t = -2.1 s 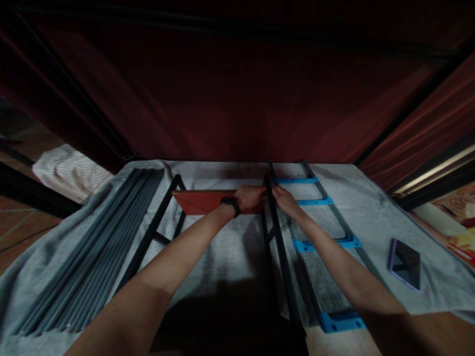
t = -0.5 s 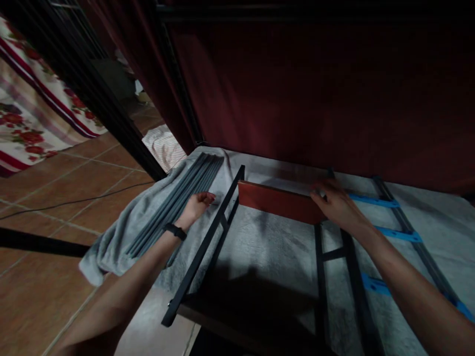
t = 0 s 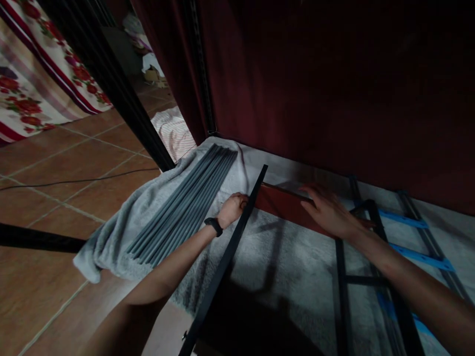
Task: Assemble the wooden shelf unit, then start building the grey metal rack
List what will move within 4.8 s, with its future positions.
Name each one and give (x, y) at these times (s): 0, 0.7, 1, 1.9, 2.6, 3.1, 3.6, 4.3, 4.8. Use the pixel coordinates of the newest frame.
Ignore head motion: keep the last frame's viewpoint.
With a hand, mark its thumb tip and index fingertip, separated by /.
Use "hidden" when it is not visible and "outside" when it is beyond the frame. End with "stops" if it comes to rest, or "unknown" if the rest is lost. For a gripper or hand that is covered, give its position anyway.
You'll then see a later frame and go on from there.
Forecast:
wooden shelf unit with black metal side frames: (295, 211) (291, 210) (285, 210) (281, 213) stops
right hand: (304, 204)/(296, 192) (279, 197)/(277, 191) (276, 195)/(275, 192) stops

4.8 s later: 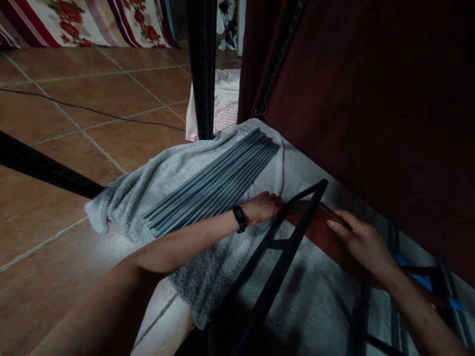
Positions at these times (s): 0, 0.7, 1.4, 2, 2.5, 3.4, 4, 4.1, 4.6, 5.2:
wooden shelf unit with black metal side frames: (331, 242) (333, 241) (332, 240) (333, 239) (336, 240) (334, 239) (343, 242) (342, 241) (344, 244) (348, 245)
left hand: (274, 209)/(278, 210) (259, 208)/(267, 209) (259, 200)/(260, 204) (304, 198)/(311, 202) (306, 196)/(314, 201) (309, 196)/(315, 202) (308, 196)/(316, 202) (307, 196)/(315, 201) (311, 200)/(318, 199) (319, 199)/(312, 198)
right hand: (330, 222)/(327, 217) (329, 221)/(324, 217) (330, 222)/(324, 215) (330, 222)/(321, 213) (329, 221)/(321, 212) (329, 221)/(323, 212) (321, 210)/(314, 201) stops

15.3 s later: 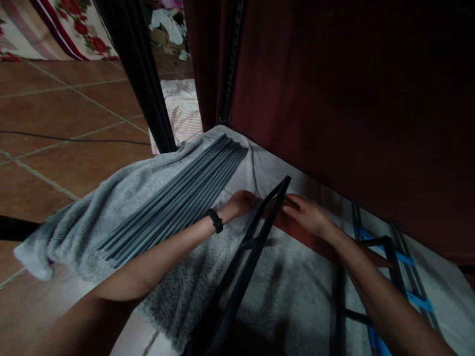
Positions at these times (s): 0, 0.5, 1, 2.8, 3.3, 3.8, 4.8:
left hand: (258, 202)/(258, 205) (255, 212)/(259, 215) stops

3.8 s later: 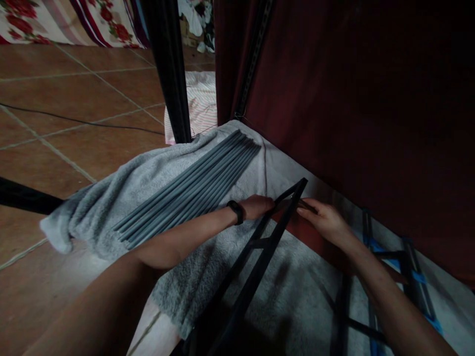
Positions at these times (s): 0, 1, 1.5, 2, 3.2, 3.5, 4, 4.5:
wooden shelf unit with black metal side frames: (316, 235) (317, 237) (317, 236) (317, 236) (317, 237) (318, 237) (321, 239) (325, 241)

